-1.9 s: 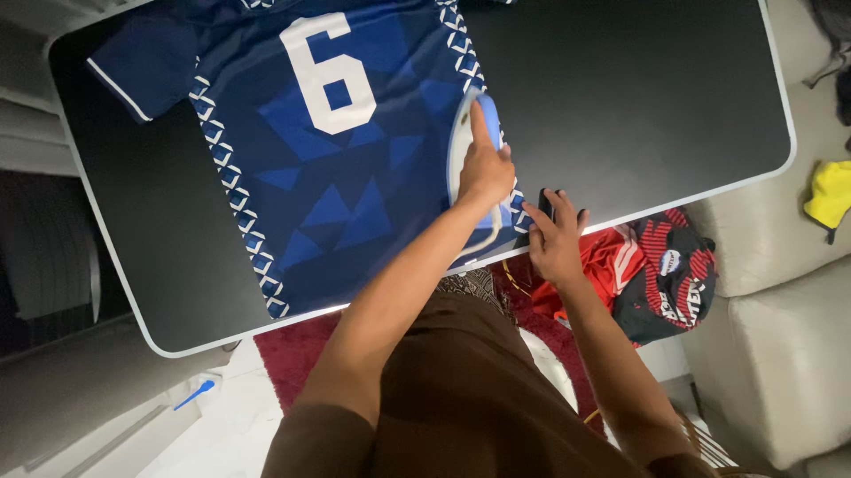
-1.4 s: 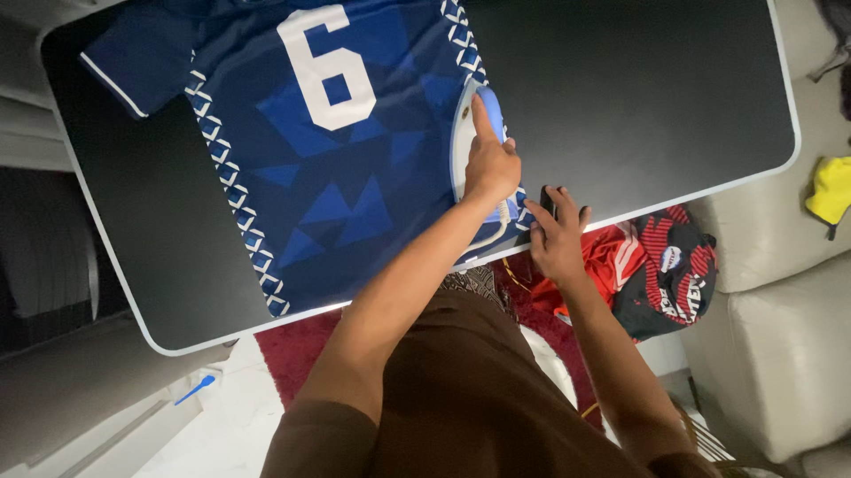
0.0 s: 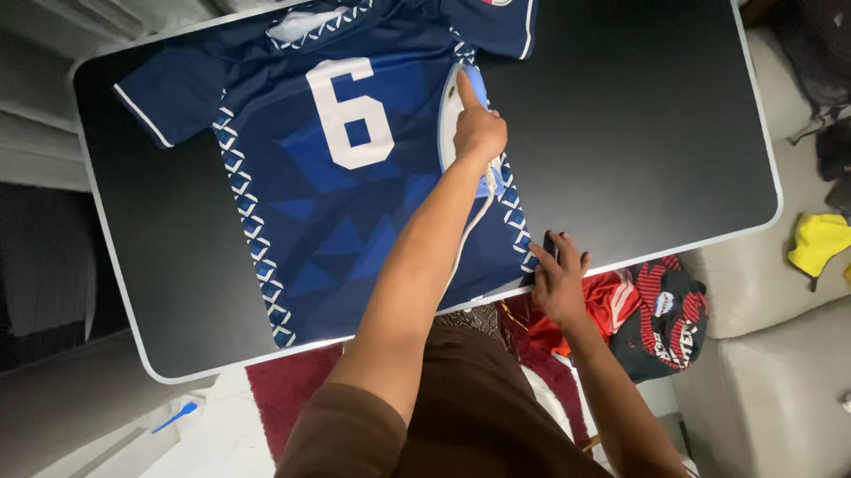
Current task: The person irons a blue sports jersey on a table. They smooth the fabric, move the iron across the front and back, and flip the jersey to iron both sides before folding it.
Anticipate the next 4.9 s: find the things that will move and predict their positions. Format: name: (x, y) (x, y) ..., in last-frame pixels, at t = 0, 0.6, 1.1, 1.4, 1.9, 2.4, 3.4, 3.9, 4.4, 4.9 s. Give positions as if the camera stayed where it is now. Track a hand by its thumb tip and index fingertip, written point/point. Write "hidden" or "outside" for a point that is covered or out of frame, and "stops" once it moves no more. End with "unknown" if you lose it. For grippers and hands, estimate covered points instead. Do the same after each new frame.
blue and white clothes iron: (468, 130) (474, 124) (487, 164) (481, 162) (488, 247) (417, 204) (398, 166) (423, 148) (432, 135) (443, 124)
left hand: (492, 117)/(454, 72) (497, 111)/(459, 69) (517, 155)/(477, 117) (513, 149)/(472, 109) (521, 249)/(488, 199) (426, 194)/(391, 149) (407, 148)/(378, 103) (433, 131)/(402, 81) (457, 115)/(429, 61) (467, 103)/(441, 52)

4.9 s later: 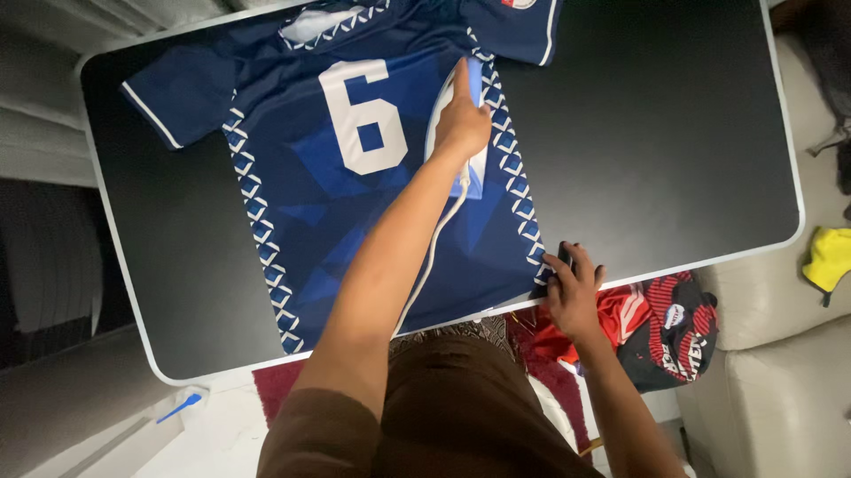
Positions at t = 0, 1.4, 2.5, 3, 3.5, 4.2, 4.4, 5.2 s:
blue and white clothes iron: (457, 129) (469, 198) (440, 151) (387, 149) (351, 194) (306, 194) (299, 205) (269, 198)
left hand: (483, 108)/(458, 56) (502, 184)/(470, 135) (465, 131)/(435, 78) (398, 129)/(359, 86) (360, 209)/(310, 167) (314, 218)/(274, 174) (307, 230)/(263, 188) (274, 222)/(227, 178)
right hand: (554, 281)/(546, 258) (553, 294)/(546, 270) (555, 299)/(546, 273) (556, 297)/(547, 272) (556, 296)/(549, 271) (532, 285)/(534, 262) (510, 281)/(511, 258) (502, 279)/(511, 253)

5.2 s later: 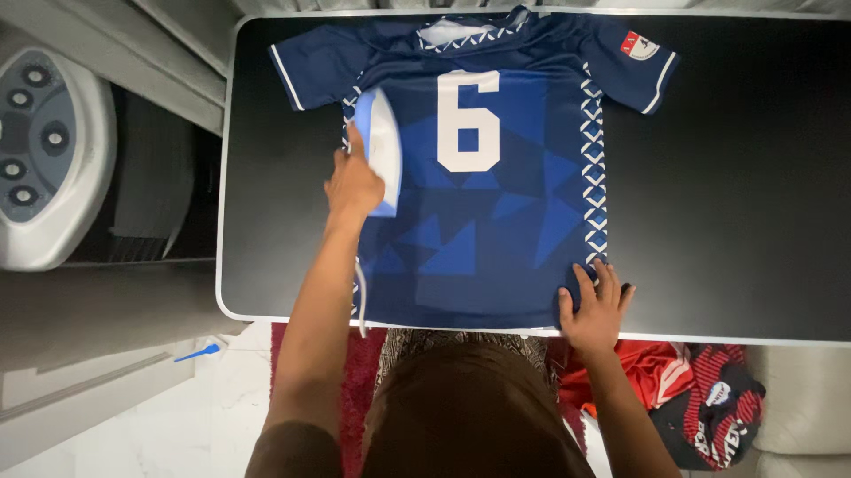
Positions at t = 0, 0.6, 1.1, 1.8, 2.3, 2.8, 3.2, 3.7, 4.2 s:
blue and white clothes iron: (375, 153) (372, 141) (365, 130) (362, 130) (374, 102) (388, 93) (373, 147) (347, 263) (385, 318)
navy blue number 6 jersey: (469, 173) (469, 173) (473, 183) (480, 194) (477, 183) stops
left hand: (372, 176)/(345, 124) (370, 164)/(343, 115) (362, 166)/(339, 118) (363, 164)/(339, 114) (375, 127)/(352, 67) (386, 111)/(364, 49) (367, 167)/(345, 113) (338, 284)/(320, 232) (382, 333)/(354, 290)
right hand: (563, 290)/(577, 267) (556, 198)/(570, 175) (401, 52)/(388, 44) (395, 55)/(373, 38) (433, 33)/(412, 2) (524, 225)/(523, 196) (487, 279)/(488, 249) (483, 289)/(490, 256) (522, 315)/(536, 280)

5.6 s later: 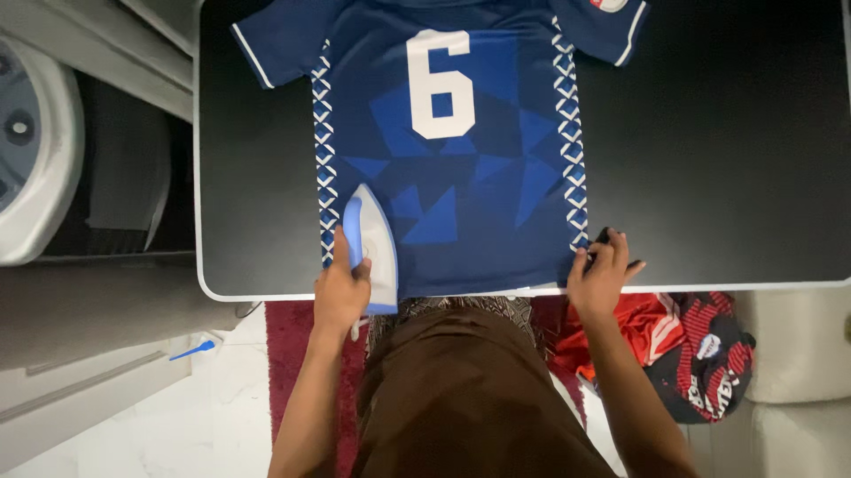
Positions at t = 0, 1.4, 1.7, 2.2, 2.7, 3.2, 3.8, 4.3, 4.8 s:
blue and white clothes iron: (368, 252) (514, 232) (513, 205) (526, 205) (522, 205) (533, 196) (548, 171) (555, 121) (568, 199)
left hand: (366, 261)/(336, 227) (514, 243)/(537, 209) (530, 217)/(538, 177) (539, 220)/(551, 175) (526, 221)/(547, 180) (544, 214)/(561, 168) (556, 179)/(571, 135) (575, 119)/(575, 71) (592, 210)/(596, 158)

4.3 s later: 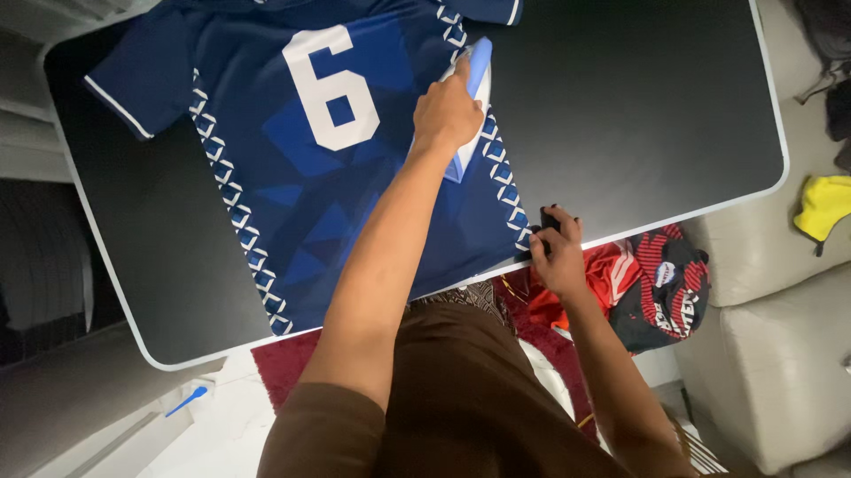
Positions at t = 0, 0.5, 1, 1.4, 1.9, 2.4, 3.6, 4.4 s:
blue and white clothes iron: (459, 112) (494, 188) (494, 232) (410, 273) (280, 327) (223, 284) (113, 99) outside
left hand: (477, 105)/(463, 56) (519, 192)/(509, 139) (513, 239)/(520, 191) (411, 288)/(429, 239) (274, 346)/(264, 305) (215, 291)/(192, 260) (97, 104)/(65, 62) outside
right hand: (534, 238)/(537, 241) (532, 243)/(537, 241) (532, 244)/(547, 238) (531, 243)/(546, 233) (532, 245)/(545, 238) (531, 245)/(544, 236) (456, 142)/(468, 124) outside

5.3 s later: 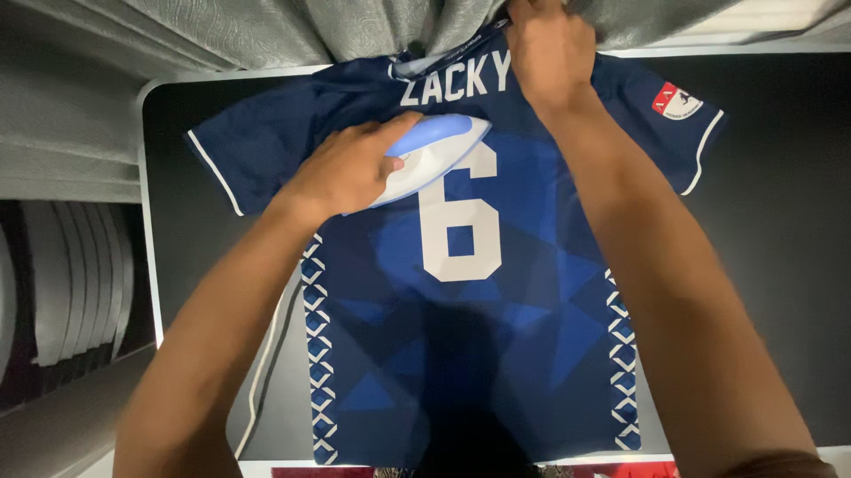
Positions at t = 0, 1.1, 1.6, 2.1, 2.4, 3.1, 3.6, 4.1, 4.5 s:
blue and white clothes iron: (410, 158) (453, 181) (483, 215) (534, 220) (529, 217) (451, 274) (455, 358) (484, 461) outside
navy blue number 6 jersey: (463, 276) (455, 294) stops
left hand: (395, 163)/(414, 114) (441, 185)/(451, 128) (476, 217)/(502, 176) (527, 225)/(549, 184) (523, 223)/(538, 178) (440, 278)/(466, 239) (452, 364)/(473, 323) outside/(517, 447) outside/(530, 474)
right hand: (512, 27)/(515, 12) (548, 181)/(565, 109) (544, 340)/(557, 280) (543, 355)/(556, 299) (546, 354)/(560, 299) (541, 351)/(557, 297) (571, 383)/(591, 338) (624, 451)/(641, 423) (630, 454)/(641, 452)

